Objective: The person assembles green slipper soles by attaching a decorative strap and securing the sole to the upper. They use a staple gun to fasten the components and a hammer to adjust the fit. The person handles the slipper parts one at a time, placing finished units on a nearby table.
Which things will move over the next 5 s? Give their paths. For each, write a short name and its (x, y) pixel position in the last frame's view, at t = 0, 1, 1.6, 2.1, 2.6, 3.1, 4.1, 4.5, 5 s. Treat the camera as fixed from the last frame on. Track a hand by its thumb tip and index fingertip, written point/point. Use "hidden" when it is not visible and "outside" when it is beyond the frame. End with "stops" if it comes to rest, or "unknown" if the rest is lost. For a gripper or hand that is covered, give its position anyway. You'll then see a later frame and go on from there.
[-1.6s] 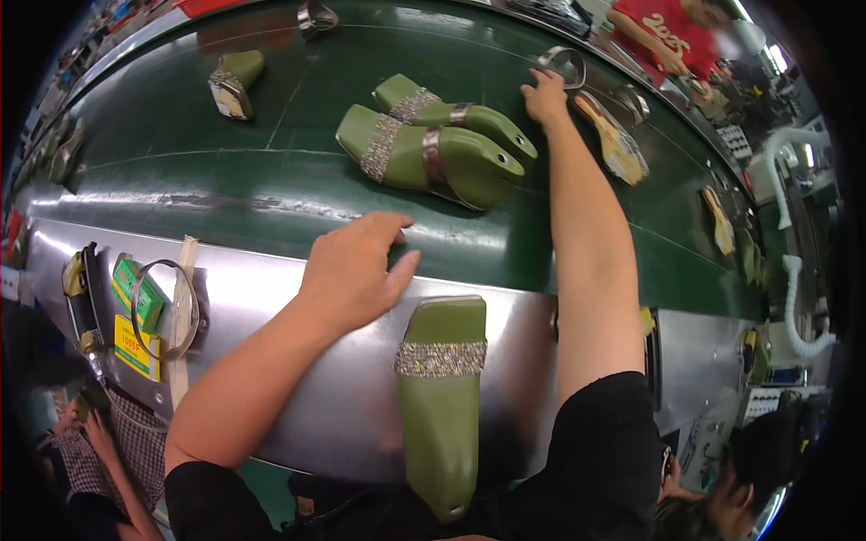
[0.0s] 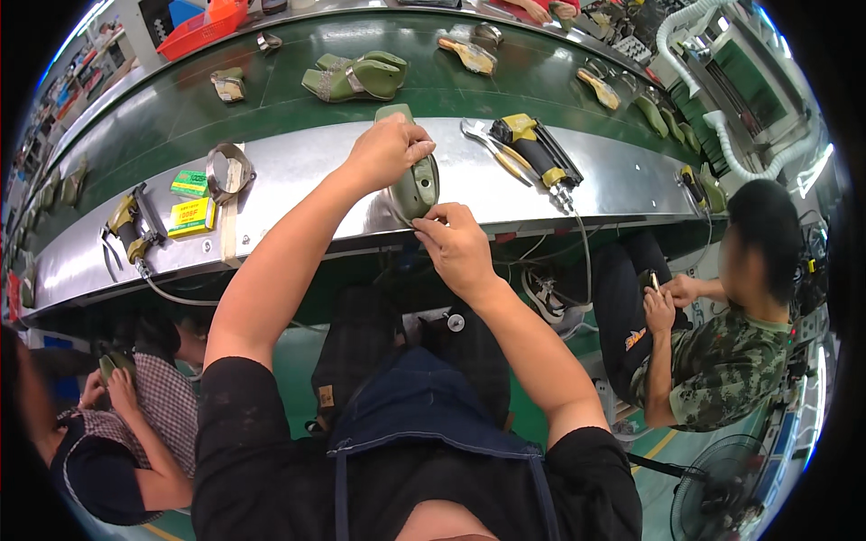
green shoe last with glitter band and insole: (409, 169) (484, 335) (455, 361) stops
metallic bronze strap loop: (410, 187) (488, 351) (463, 306) (455, 303) (457, 306) stops
left hand: (428, 144)/(421, 144) (466, 369)/(483, 292) (461, 335)/(465, 339) (444, 307)/(450, 310) (454, 294)/(462, 302) (460, 306)/(464, 298) (460, 306)/(463, 298) (462, 305)/(463, 300) (465, 358)/(453, 346)
right hand: (424, 234)/(422, 223) (511, 305)/(482, 314) (469, 320)/(466, 320) (471, 310)/(471, 305) (469, 313)/(471, 302) (473, 312)/(474, 305) (474, 314)/(472, 301) (472, 309)/(472, 302) (461, 335)/(461, 336)

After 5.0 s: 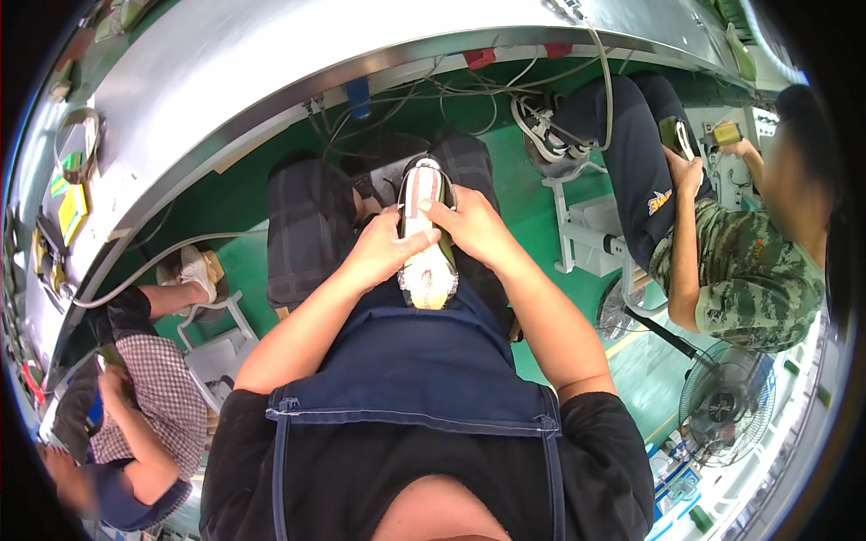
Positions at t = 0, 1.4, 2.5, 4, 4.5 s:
green shoe last with glitter band and insole: (426, 234) (435, 233) (442, 235) (440, 263) (447, 256)
metallic bronze strap loop: (422, 166) (426, 165) (427, 168) (422, 196) (428, 189)
yellow-handled lasting pliers: outside outside (454, 202) (432, 289) (430, 270)
left hand: (436, 237)/(422, 216) (447, 240)/(427, 219) (452, 240)/(429, 221) (449, 275)/(424, 243) (457, 267)/(431, 237)
right hand: (426, 204)/(430, 202) (478, 25)/(493, 4) (508, 214)/(511, 200) (503, 264)/(508, 246) (503, 252)/(510, 238)

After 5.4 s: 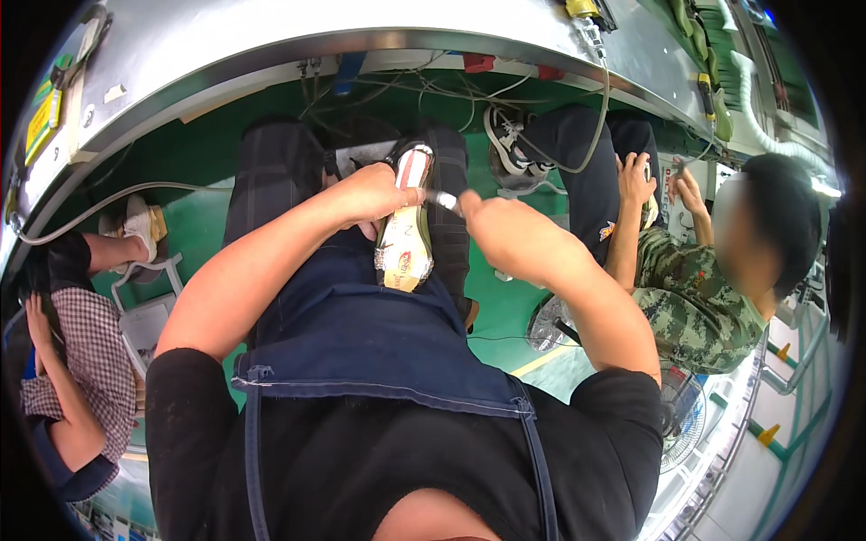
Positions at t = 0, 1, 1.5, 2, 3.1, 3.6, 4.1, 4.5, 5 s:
yellow-handled lasting pliers: (449, 202) (440, 190) (421, 190) (418, 195) (425, 203) outside hidden hidden hidden
yellow and black staple gun: (585, 9) (585, 9) (585, 9) (585, 9) (585, 9) (585, 9) (555, 37) (470, 208) (461, 182)
left hand: (424, 194)/(402, 207) (412, 228)/(388, 170) unknown
right hand: (489, 235)/(474, 207) (450, 215)/(455, 204) (452, 214)/(456, 200) (444, 218)/(450, 204) (452, 218)/(454, 207) outside (551, 83)/(552, 54) (492, 255)/(484, 232) (489, 232)/(488, 215)

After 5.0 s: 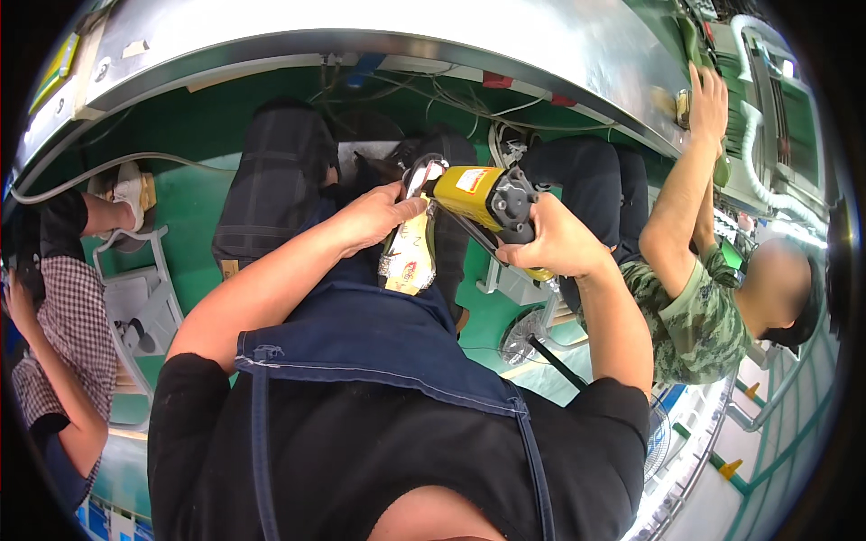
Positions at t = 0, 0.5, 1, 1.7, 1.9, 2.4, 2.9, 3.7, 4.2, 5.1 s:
green shoe last with glitter band and insole: (413, 227) (413, 232) (415, 225) (387, 186) (375, 199) (395, 225) (398, 226) (384, 251) (357, 294) (312, 313)
metallic bronze strap loop: (424, 162) (421, 164) (424, 162) (391, 251) (378, 274) (390, 306) (392, 306) (384, 331) (362, 364) (313, 380)
yellow-handled lasting pliers: hidden hidden hidden outside (494, 18) stops
yellow and black staple gun: (490, 206) (467, 213) (576, 1) (577, 23) stops
left hand: (426, 202)/(426, 200) (428, 225)/(423, 198) (438, 214)/(432, 211) (402, 220)/(389, 105) (396, 205)/(371, 106) (411, 229)/(400, 139) (412, 230)/(406, 140) (414, 252)/(385, 169) (395, 288)/(347, 226) (337, 288)/(234, 263)
right hand: (504, 255)/(504, 237) (494, 255)/(491, 230) (570, 42)/(588, 16) (459, 3)/outside (442, 215)/(495, 174) (404, 295)/(427, 312) (420, 289)/(434, 305) (386, 304)/(425, 323) (371, 326)/(398, 364) (339, 368)/(352, 414)

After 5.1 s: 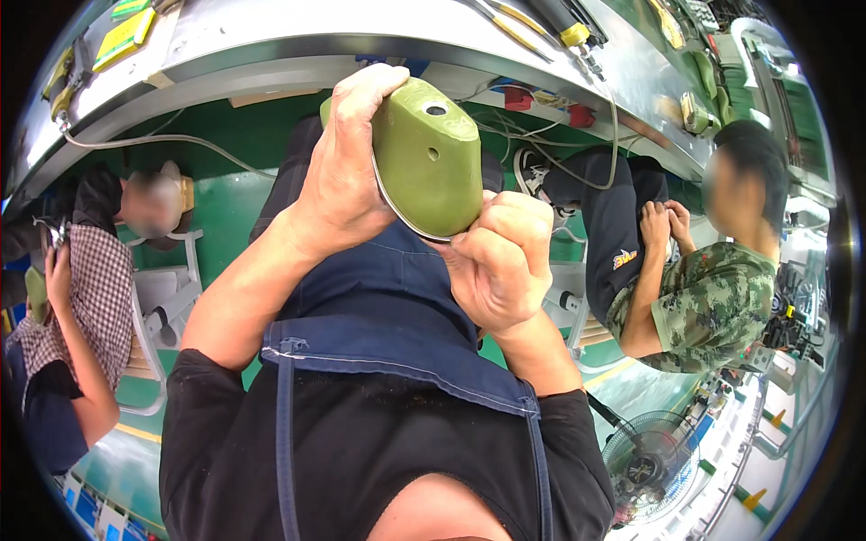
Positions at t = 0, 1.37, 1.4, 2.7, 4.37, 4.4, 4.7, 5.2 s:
green shoe last with glitter band and insole: (422, 160) (428, 198) (428, 200) (419, 159) outside outside outside outside
metallic bronze strap loop: (410, 225) (427, 170) (426, 171) (411, 236) outside outside outside outside
left hand: (432, 167)/(403, 75) (434, 207)/(427, 167) (432, 202)/(427, 171) (430, 180)/(425, 91) outside outside outside outside
right hand: (429, 229)/(454, 233) (460, 167)/(432, 129) (456, 167)/(429, 134) (438, 218)/(467, 116) outside outside outside outside

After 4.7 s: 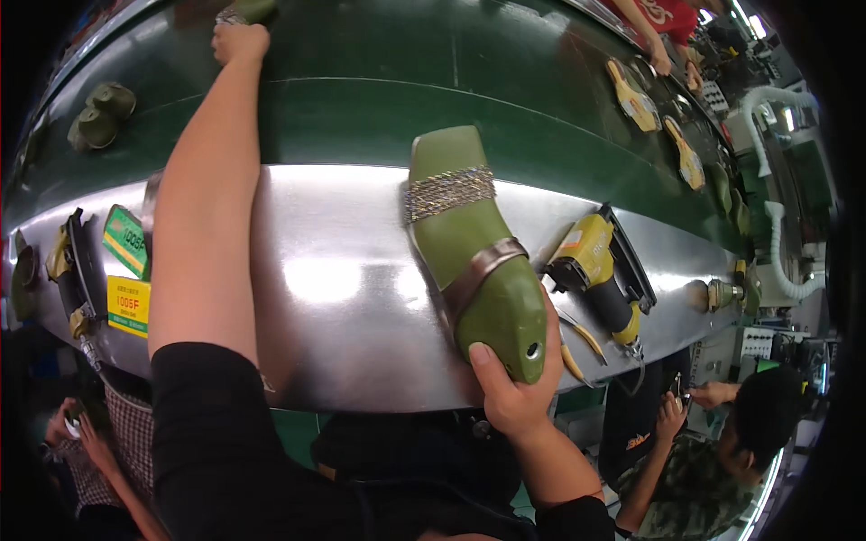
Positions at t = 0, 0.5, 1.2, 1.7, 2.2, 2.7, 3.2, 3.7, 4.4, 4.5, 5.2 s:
green shoe last with glitter band and insole: (476, 252) (479, 252) (332, 376) (352, 359) stops
metallic bronze strap loop: (480, 270) (478, 250) (314, 367) (356, 383) stops
green shoe last with glitter band and insole: (246, 11) (330, 15) (446, 153) (450, 253) (461, 296) (511, 446) (533, 431) (562, 448) (535, 443) (531, 437) (484, 477)
metallic bronze strap loop: (153, 203) (153, 203) (153, 203) (153, 203) (225, 228) (488, 297) (476, 365) (485, 310) (487, 402) (487, 408) (486, 439)
left hand: (257, 27)/(221, 31) (274, 4)/(270, 15) (438, 33)/(409, 49) (301, 89)/(248, 38) (184, 209)/(221, 166) (506, 284)/(514, 255) (503, 300)/(507, 280) (481, 362)/(497, 308) (468, 378)/(537, 349) (483, 371)/(540, 335) (497, 488)/(480, 441)
right hand: (472, 349)/(525, 275) (472, 320)/(513, 251) (352, 403)/(374, 357) (460, 326)/(500, 269) (467, 367)/(508, 311) (514, 427)/(535, 476) (485, 423)/(493, 428) (471, 363)/(528, 300) (464, 359)/(526, 281) (469, 356)/(529, 279) (503, 463)/(504, 436)

